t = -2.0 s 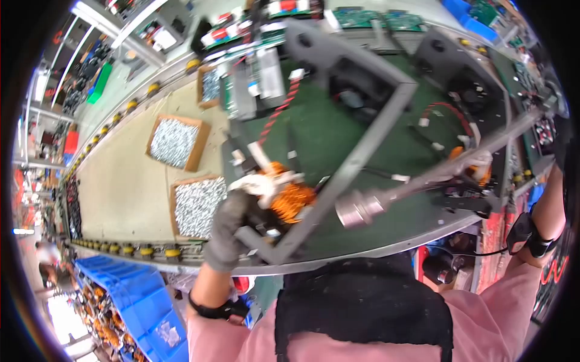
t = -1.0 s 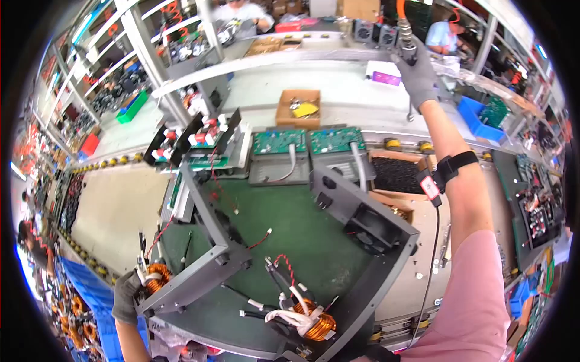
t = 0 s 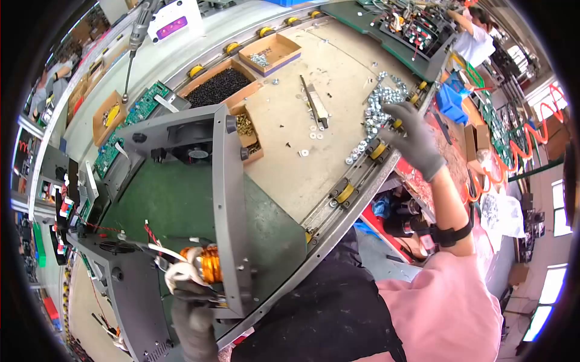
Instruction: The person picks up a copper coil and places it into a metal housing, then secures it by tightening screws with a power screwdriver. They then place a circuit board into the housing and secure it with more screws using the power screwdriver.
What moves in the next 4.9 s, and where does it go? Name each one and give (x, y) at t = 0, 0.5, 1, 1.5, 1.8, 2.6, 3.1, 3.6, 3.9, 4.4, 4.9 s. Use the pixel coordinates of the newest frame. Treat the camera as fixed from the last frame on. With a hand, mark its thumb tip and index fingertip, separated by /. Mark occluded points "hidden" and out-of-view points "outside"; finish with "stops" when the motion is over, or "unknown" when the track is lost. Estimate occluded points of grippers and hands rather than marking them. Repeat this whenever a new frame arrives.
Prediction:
gray metal housing with copper coil: (131, 294) (131, 294) (131, 294) (131, 294) (131, 294) (159, 260) (181, 229) (194, 218) (205, 194) (250, 147) (250, 147)
gray metal housing with copper coil: (213, 199) (208, 189) (214, 184) (218, 183) (220, 180) (342, 55) stops
red and black power screwdriver: hidden (411, 157) (311, 258) (303, 266) (303, 261) (288, 307) (262, 317) (275, 307) (304, 292) (276, 284) (285, 278)
green work pallet: (186, 226) (186, 226) (186, 226) (186, 226) (186, 226) (186, 226) (186, 226) (186, 226) (265, 166) (274, 150) (274, 150)
left hand: (195, 314)/(203, 286) (172, 298)/(190, 261) (170, 292)/(180, 251) (169, 306)/(187, 245) (173, 302)/(189, 246) (179, 357)/(138, 340) (199, 343)/(173, 321) (209, 331)/(187, 308) (220, 321)/(191, 301) (147, 301)/(145, 295) (113, 278)/(107, 272)
right hand: (382, 134)/(386, 112) (412, 148)/(406, 159) (329, 297)/(316, 248) (314, 295)/(311, 252) (316, 287)/(316, 251) (312, 337)/(279, 293) (280, 346)/(255, 302) (290, 334)/(272, 289) (319, 320)/(298, 278) (291, 304)/(273, 271) (303, 296)/(277, 266)

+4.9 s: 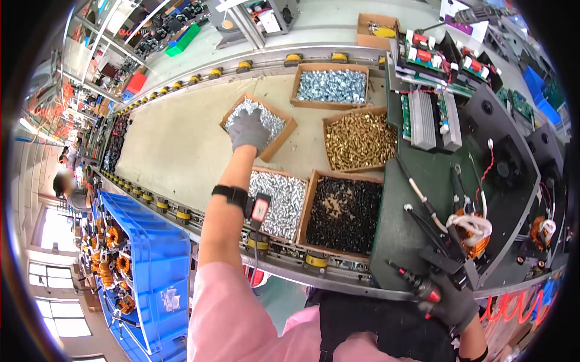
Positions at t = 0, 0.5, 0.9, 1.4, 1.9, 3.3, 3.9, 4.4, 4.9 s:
gray metal housing with copper coil: (498, 190) (498, 190) (498, 190) (498, 190) (498, 190) (495, 215) (480, 233) stops
red and black power screwdriver: (426, 290) (423, 288) (424, 288) (425, 287) (425, 289) (532, 288) (534, 278) (531, 291) (512, 305)
aluminum heatsink with green board: (449, 122) (449, 122) (449, 122) (449, 122) (449, 122) (449, 122) (449, 122) (446, 169) hidden
handful of silver screws: (249, 116) (242, 124) (254, 127) (388, 246) (395, 246) hidden hidden hidden hidden
left hand: (264, 126)/(262, 116) (233, 110)/(239, 110) (247, 122)/(254, 117) (396, 233)/(398, 231) (401, 236)/(401, 230) (465, 289)/(459, 282) (453, 113)/(429, 112) (461, 151)/(451, 146) (449, 203)/(440, 203)

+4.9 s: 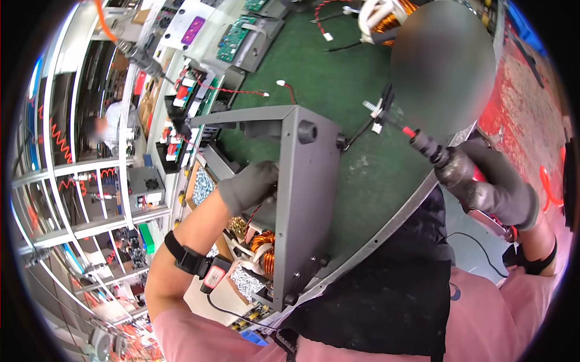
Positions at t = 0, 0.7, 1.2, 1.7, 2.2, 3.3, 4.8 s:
red and black power screwdriver: (458, 174) (419, 175) (416, 176) (416, 175) (416, 177) (403, 169) (343, 224)
left hand: (289, 178)/(288, 184) (287, 183)/(298, 168) (289, 175)/(299, 161) (288, 178)/(298, 163) (288, 169)/(301, 162) (293, 168)/(302, 171) (216, 189)/(238, 195)
right hand: (468, 203)/(447, 166) (427, 214)/(426, 165) (423, 213)/(424, 164) (424, 211)/(426, 164) (424, 215)/(424, 166) (421, 192)/(412, 152) (340, 265)/(345, 201)

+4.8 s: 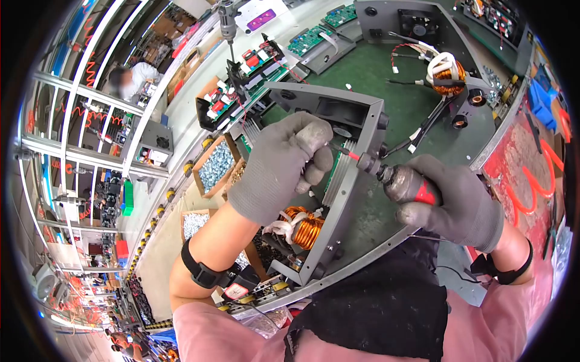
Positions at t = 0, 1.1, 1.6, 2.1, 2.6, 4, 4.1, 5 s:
red and black power screwdriver: (408, 186) (431, 235) (410, 245) (408, 245) (403, 238) (385, 188) (388, 183) (442, 161)
circuit board with red capacitors: (220, 101) (220, 101) (220, 101) (220, 101) (220, 101) (220, 101) (220, 101) (196, 104)
left hand: (329, 123)/(329, 142) (316, 179)/(310, 178) (316, 203)/(319, 193) (320, 195)/(323, 189) (312, 185)/(312, 178) (293, 111)/(333, 132) (296, 115)/(329, 129) (172, 95)/(166, 103)
right hand: (401, 218)/(408, 172) (431, 268)/(430, 229) (413, 274)/(414, 236) (411, 271)/(413, 234) (407, 260)/(410, 227) (384, 202)/(374, 188) (393, 197)/(378, 187) (451, 163)/(431, 153)

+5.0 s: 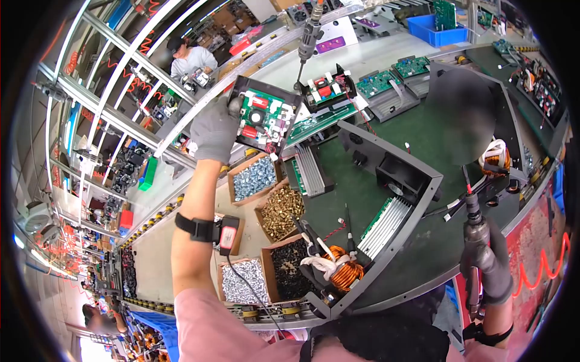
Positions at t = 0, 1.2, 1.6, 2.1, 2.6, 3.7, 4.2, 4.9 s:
red and black power screwdriver: (477, 244) (488, 264) (481, 263) (479, 259) (459, 264) (465, 249) (439, 250) (449, 250)
circuit board with red capacitors: (265, 118) (372, 214) (373, 214) (350, 209) (340, 205) (356, 206) (390, 221) (390, 221)
handful of silver screws: hidden hidden hidden hidden hidden hidden (374, 201) (401, 203)
left hand: (241, 100)/(230, 105) (395, 199)/(390, 176) (375, 139)/(367, 143) (335, 200)/(342, 187) (338, 189)/(350, 179) (345, 177)/(346, 170) (385, 180)/(382, 191) (415, 195)/(410, 198)
right hand: (485, 252)/(468, 232) (491, 278)/(479, 259) (484, 274)/(472, 257) (483, 271)/(473, 256) (451, 299)/(460, 256) (461, 269)/(474, 233) (428, 275)/(445, 235) (440, 277)/(444, 242)

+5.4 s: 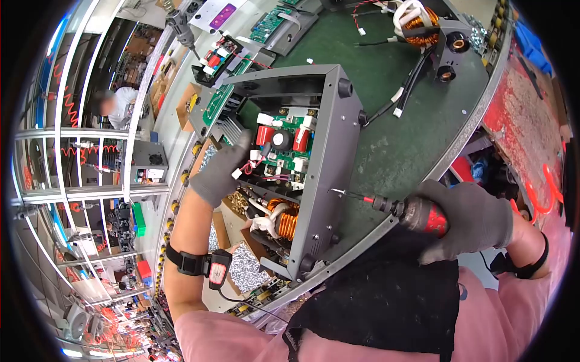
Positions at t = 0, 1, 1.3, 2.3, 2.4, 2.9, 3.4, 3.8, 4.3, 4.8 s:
red and black power screwdriver: (420, 214) (430, 175) (419, 151) (453, 92) (452, 93) (472, 77) (487, 26) outside outside outside
green work pallet: (372, 95) (372, 95) (347, 81) (353, 87) stops
left hand: (248, 170)/(250, 131) (202, 181)/(205, 162) (208, 262)/(212, 251) (407, 107)/(418, 110) (402, 107)/(413, 109) (439, 72)/(436, 86) outside/(450, 0) outside (243, 11)/(230, 29) (290, 4)/(283, 14)
right hand: (426, 260)/(421, 196) (440, 204)/(431, 165) (435, 170)/(420, 140) (469, 106)/(447, 88) (469, 105)/(447, 89) (492, 94)/(457, 78) (509, 44)/(478, 24) outside outside outside

